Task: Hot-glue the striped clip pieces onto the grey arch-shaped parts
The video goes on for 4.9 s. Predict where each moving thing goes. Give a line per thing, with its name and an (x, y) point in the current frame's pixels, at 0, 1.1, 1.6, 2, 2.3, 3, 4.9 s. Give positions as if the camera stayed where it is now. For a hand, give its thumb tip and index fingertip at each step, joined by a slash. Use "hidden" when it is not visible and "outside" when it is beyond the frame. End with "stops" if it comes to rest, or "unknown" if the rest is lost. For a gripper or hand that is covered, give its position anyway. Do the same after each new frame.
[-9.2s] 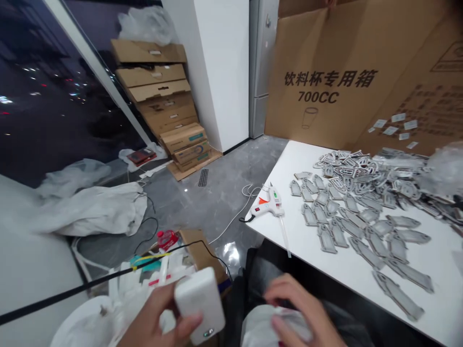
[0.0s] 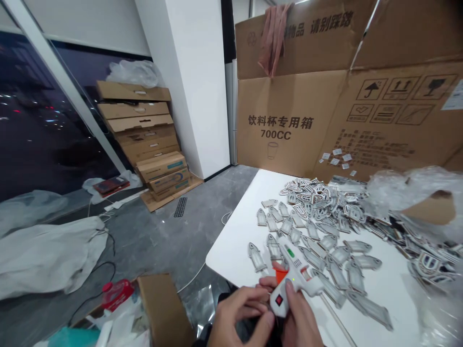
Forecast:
white hot glue gun: (294, 276) (257, 249) (255, 251) (266, 251) (266, 253) (253, 251) (253, 251)
grey arch-shaped part: (256, 256) (229, 253) stops
left hand: (272, 314)/(272, 300) (226, 262)/(229, 259) (226, 259)/(226, 261) (226, 260)/(227, 259) (227, 260)/(228, 259) (223, 259)/(227, 259) (225, 262)/(229, 259)
right hand: (289, 284)/(272, 275) (249, 258)/(248, 261) (247, 259)/(249, 277) (259, 252)/(253, 259) (258, 255)/(251, 261) (247, 255)/(248, 275) (256, 274)/(249, 267)

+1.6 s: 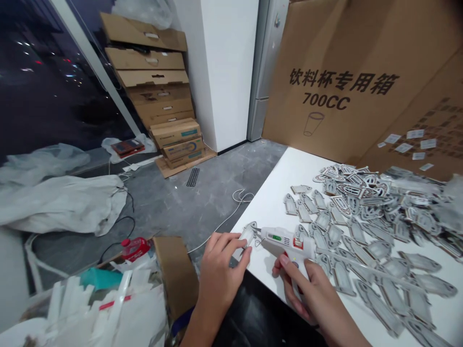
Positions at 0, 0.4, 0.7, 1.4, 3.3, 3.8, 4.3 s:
white hot glue gun: (288, 246) (305, 250) (304, 253) (286, 246) (282, 244) stops
right hand: (278, 255)/(274, 271) (298, 251)/(282, 253) (296, 254)/(279, 254) (279, 251)/(274, 270) (289, 275)/(273, 259) (281, 265)/(275, 269) (285, 274)/(274, 261)

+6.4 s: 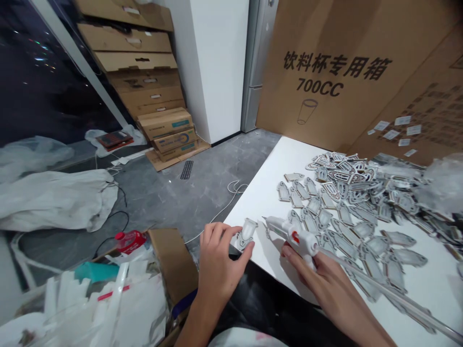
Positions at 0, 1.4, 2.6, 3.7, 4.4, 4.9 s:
white hot glue gun: (294, 238) (278, 245) (286, 247) (372, 256) (374, 254) (300, 256)
grey arch-shaped part: (247, 232) (245, 235) (247, 233) (251, 216) (259, 202) (259, 202)
grey arch-shaped part: (295, 220) (295, 220) (295, 220) (295, 220) (292, 224) (254, 237)
left hand: (247, 240)/(243, 232) (247, 243)/(246, 233) (247, 242)/(244, 232) (245, 219)/(251, 208) (295, 252)/(303, 248) (253, 252)/(260, 248)
right hand: (292, 257)/(283, 250) (274, 255)/(273, 266) (291, 279)/(282, 263) (355, 246)/(332, 243) (356, 245)/(331, 243) (304, 270)/(300, 276)

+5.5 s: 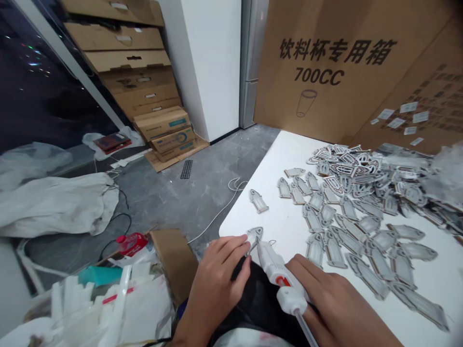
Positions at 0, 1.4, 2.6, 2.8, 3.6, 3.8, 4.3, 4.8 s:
white hot glue gun: (280, 277) (277, 273) (285, 271) (345, 250) (312, 261) (312, 258) (306, 263) (288, 277)
left hand: (245, 258)/(256, 249) (245, 258)/(256, 252) (245, 258)/(256, 253) (245, 257)/(256, 253) (250, 252)/(254, 232) (250, 252)/(254, 218) (246, 253)/(246, 236) (247, 246)/(241, 237)
right hand: (300, 292)/(288, 294) (301, 288)/(292, 299) (304, 285)/(295, 288) (327, 263)/(329, 265) (308, 277)/(311, 290) (310, 274)/(310, 285) (305, 278)/(308, 290) (295, 294)/(288, 294)

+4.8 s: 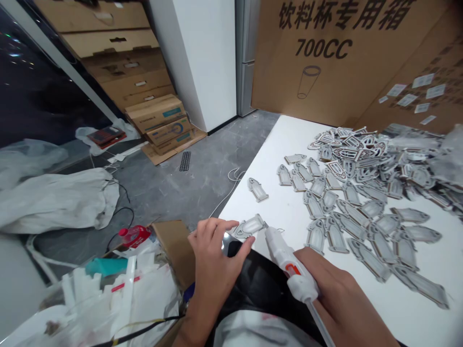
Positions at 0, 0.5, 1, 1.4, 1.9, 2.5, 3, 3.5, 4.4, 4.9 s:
white hot glue gun: (288, 264) (280, 267) (275, 265) (275, 264) (274, 263) (273, 262) (275, 262) (276, 262) (280, 263) hidden
left hand: (246, 235)/(240, 227) (243, 238)/(243, 230) (243, 239)/(243, 232) (243, 239)/(243, 232) (243, 238)/(242, 234) stops

